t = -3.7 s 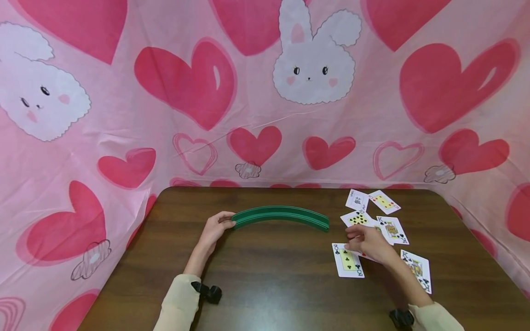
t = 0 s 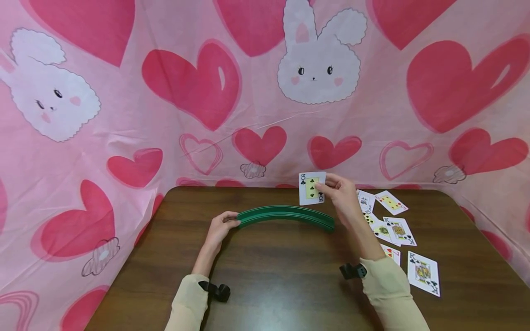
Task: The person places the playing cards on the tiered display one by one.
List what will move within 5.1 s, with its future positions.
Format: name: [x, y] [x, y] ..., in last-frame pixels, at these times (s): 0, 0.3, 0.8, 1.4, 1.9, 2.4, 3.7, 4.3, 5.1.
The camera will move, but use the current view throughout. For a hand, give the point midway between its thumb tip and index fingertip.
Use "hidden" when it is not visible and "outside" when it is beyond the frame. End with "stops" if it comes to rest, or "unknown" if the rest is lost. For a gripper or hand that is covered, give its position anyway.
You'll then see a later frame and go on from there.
five of clubs playing card: [312, 188] [306, 186] [300, 184] [291, 182] [282, 181] [277, 181] [260, 184] [257, 188] [253, 191]
right hand: [317, 179] [311, 177] [304, 180] [294, 177] [285, 176] [280, 176] [265, 179] [261, 182] [258, 186]

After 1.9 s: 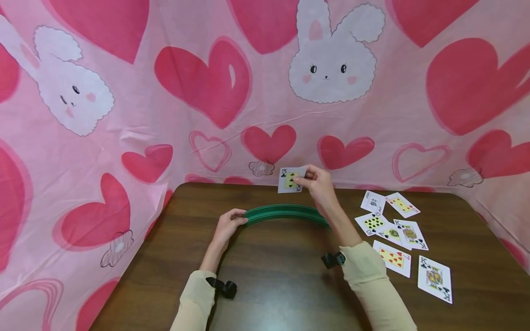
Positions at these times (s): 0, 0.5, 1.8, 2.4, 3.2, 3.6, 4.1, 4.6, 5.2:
five of clubs playing card: [291, 180] [286, 180] [269, 183] [265, 187] [262, 190] [260, 193] [258, 197] stops
right hand: [294, 175] [289, 175] [274, 178] [270, 181] [266, 185] [265, 187] [262, 192] stops

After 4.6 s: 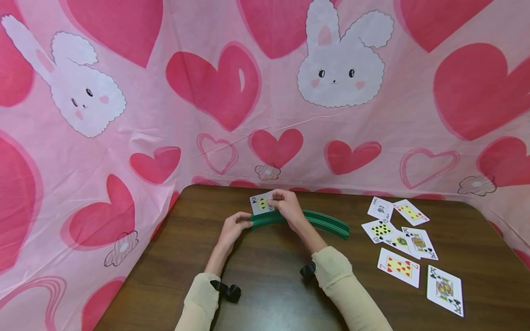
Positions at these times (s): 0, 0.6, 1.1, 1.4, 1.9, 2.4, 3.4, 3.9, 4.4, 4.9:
right hand: [267, 199] [266, 199] [264, 202] [264, 203] [268, 202] [298, 199] [375, 202] [405, 213] [425, 225] [433, 230]

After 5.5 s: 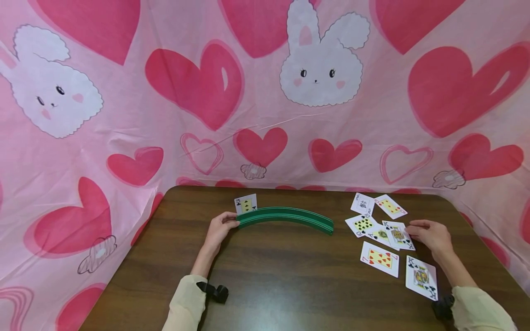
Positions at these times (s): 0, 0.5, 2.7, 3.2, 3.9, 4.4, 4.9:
king of spades playing card: [398, 234] [396, 235] [393, 217] [383, 211] [368, 204] [354, 202] [344, 197]
right hand: [411, 228] [407, 237] [401, 213] [391, 208] [377, 201] [361, 199] [352, 194]

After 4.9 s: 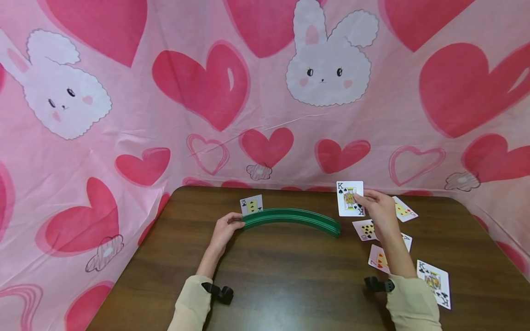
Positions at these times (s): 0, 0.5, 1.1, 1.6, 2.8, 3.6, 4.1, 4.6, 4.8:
king of spades playing card: [351, 199] [338, 195] [326, 191] [319, 191] [283, 196] [267, 204] [264, 208] [260, 210] [258, 211]
right hand: [359, 195] [345, 190] [334, 186] [326, 184] [290, 191] [275, 200] [272, 205] [266, 208] [265, 208]

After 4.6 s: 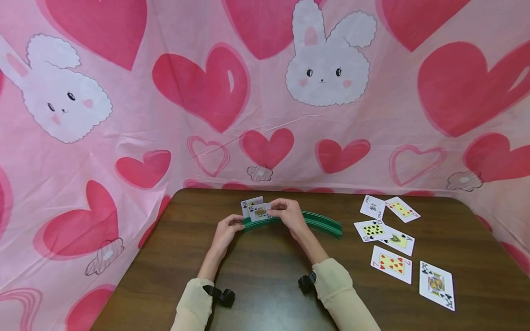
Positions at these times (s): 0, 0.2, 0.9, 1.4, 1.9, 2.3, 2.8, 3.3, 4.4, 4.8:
right hand: [267, 210] [266, 210] [262, 214] [264, 215] [283, 208] [317, 202] [347, 204] [369, 209] [384, 220] [387, 225]

